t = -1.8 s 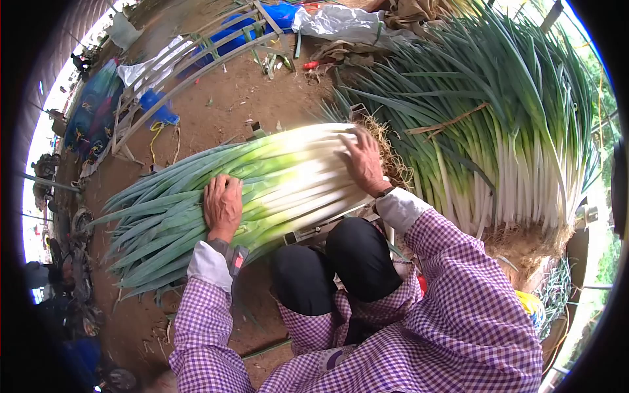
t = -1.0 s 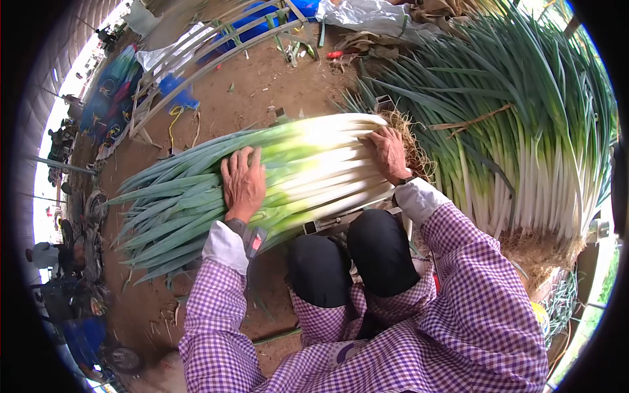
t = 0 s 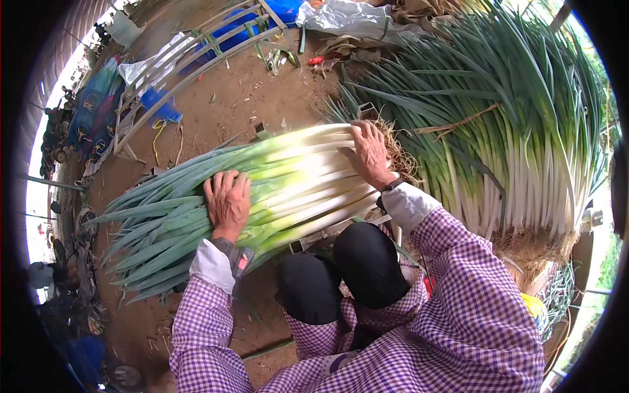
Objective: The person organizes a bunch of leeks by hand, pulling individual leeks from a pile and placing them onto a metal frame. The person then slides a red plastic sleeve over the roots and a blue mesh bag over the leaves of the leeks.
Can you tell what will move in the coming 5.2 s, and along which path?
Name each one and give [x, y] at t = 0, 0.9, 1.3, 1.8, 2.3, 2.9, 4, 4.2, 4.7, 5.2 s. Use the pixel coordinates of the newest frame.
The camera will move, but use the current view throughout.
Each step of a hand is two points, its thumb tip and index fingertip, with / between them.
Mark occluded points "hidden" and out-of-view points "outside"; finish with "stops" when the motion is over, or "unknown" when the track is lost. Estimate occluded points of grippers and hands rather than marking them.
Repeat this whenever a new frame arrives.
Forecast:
long slender leek: hidden hidden hidden hidden hidden hidden hidden [446, 185] [433, 173] [450, 190]
left hand: [247, 183]/[242, 175] [248, 182]/[237, 153] [249, 182]/[241, 171] [247, 172]/[241, 162] [259, 185]/[244, 159] [267, 192]/[242, 165] [257, 184]/[244, 161] unknown
right hand: [341, 148]/[348, 123] [343, 149]/[345, 144] [344, 149]/[345, 145] [334, 160]/[342, 137] [332, 158]/[340, 135] [326, 165]/[331, 139] [450, 180]/[457, 171] [454, 203]/[463, 195] [436, 222]/[437, 217] [462, 271]/[460, 245]

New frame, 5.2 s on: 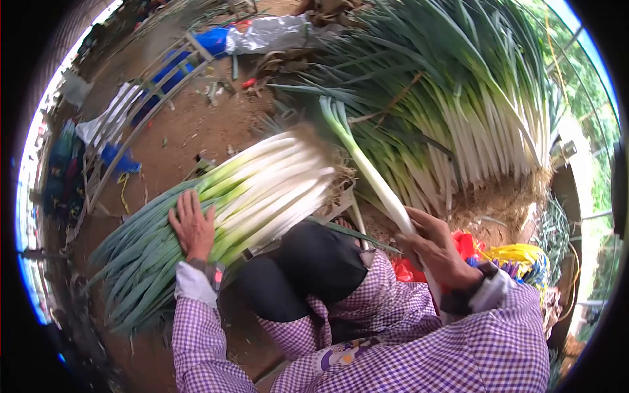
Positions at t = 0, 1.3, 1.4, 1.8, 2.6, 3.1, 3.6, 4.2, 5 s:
long slender leek: [364, 164] [199, 193] [196, 189] [202, 179] [190, 187] [192, 184] [194, 182] [204, 170] [204, 170]
right hand: [400, 237]/[395, 213] [256, 169]/[240, 160] [252, 161]/[238, 153] [239, 159]/[229, 151] [233, 156]/[229, 152] [243, 160]/[239, 145] [249, 168]/[245, 146] [257, 183]/[255, 159] [310, 148]/[309, 136]

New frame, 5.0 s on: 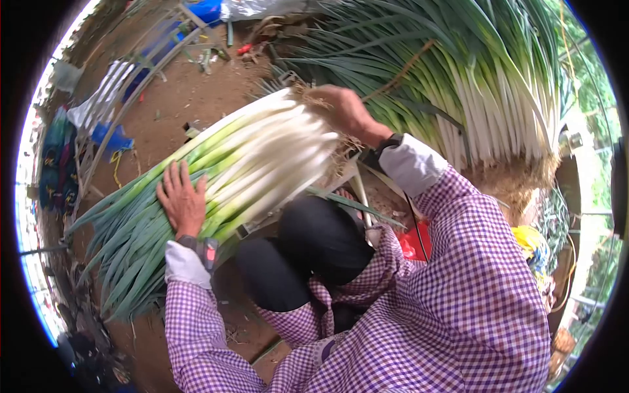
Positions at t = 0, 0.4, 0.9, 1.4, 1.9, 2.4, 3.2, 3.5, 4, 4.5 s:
pair of leeks: hidden hidden [348, 156] [345, 157] [353, 161] [382, 167] [421, 206] [436, 217] [436, 222] [435, 222]
left hand: [200, 178]/[181, 162] [197, 179]/[181, 162] [194, 179]/[182, 160] [194, 179]/[181, 160] [196, 179]/[180, 161] [196, 178]/[177, 161] [415, 199]/[415, 199] [421, 199]/[420, 199] [421, 204]/[417, 201] [431, 215]/[432, 215]
right hand: [310, 112]/[309, 99] [387, 186]/[390, 184] [364, 231]/[365, 229] [360, 201]/[363, 200] [370, 199]/[374, 193] [410, 211]/[409, 206] [449, 259]/[440, 263] [462, 265]/[450, 267] [461, 271]/[449, 267] [450, 266]/[443, 265]

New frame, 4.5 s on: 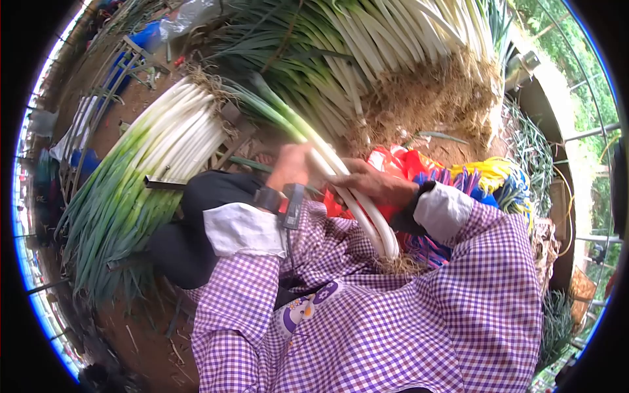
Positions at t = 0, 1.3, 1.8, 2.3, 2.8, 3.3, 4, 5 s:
pair of leeks: [307, 140] [127, 181] [143, 196] [139, 207] [140, 204] [142, 204] [141, 188] [149, 174]
left hand: [311, 138]/[320, 141] [78, 227]/[80, 217] [101, 232]/[101, 225] [104, 258]/[114, 255] [104, 249]/[115, 245] [109, 261]/[123, 248] [119, 201]/[108, 192] [124, 198]/[113, 189]
right hand: [330, 180]/[327, 183] [175, 124]/[170, 112] [179, 141]/[178, 128] [185, 140]/[182, 126] [182, 141]/[183, 129] [184, 142]/[181, 129] [180, 141]/[178, 131] [175, 128]/[170, 118]

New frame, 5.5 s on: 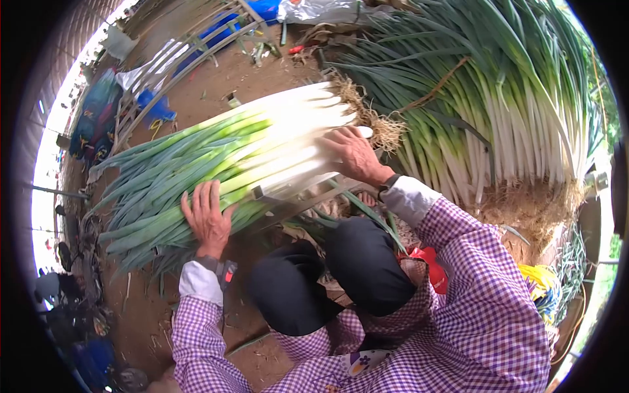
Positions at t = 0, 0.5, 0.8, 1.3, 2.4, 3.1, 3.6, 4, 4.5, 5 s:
thick leek: hidden hidden hidden hidden hidden hidden hidden [400, 141] [403, 176] [459, 189]
thin leek: hidden hidden hidden hidden [399, 165] [394, 183] [390, 187] stops
left hand: [232, 207]/[215, 181] [238, 204]/[220, 180] [238, 203]/[220, 183] [240, 199]/[229, 177] [244, 196]/[230, 176] [245, 196]/[230, 176] [245, 196]/[230, 176] [246, 196]/[230, 175] [244, 196]/[230, 176] [240, 197]/[228, 177]
right hand: [323, 167]/[317, 139] [324, 160]/[314, 142] [322, 164]/[313, 141] [312, 173]/[303, 151] [412, 190]/[418, 182] [403, 189]/[410, 179] [400, 190]/[410, 181] [405, 174]/[412, 169] [417, 221]/[418, 217] [476, 238]/[471, 225]

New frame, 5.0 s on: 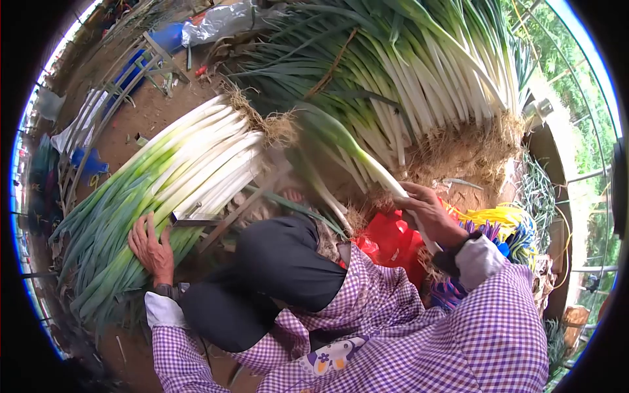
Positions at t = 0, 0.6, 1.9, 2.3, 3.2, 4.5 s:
thick leek: [362, 157] [265, 85] [161, 201] [162, 203] [164, 194] [164, 194]
left hand: [164, 228]/[148, 213] [166, 230]/[146, 215] [159, 235]/[142, 218] [148, 219]/[137, 208] stops
right hand: [396, 201]/[389, 190] [344, 215]/[322, 152] [199, 166]/[189, 165] [198, 171]/[190, 165] [255, 128]/[250, 115] [314, 181]/[321, 174]

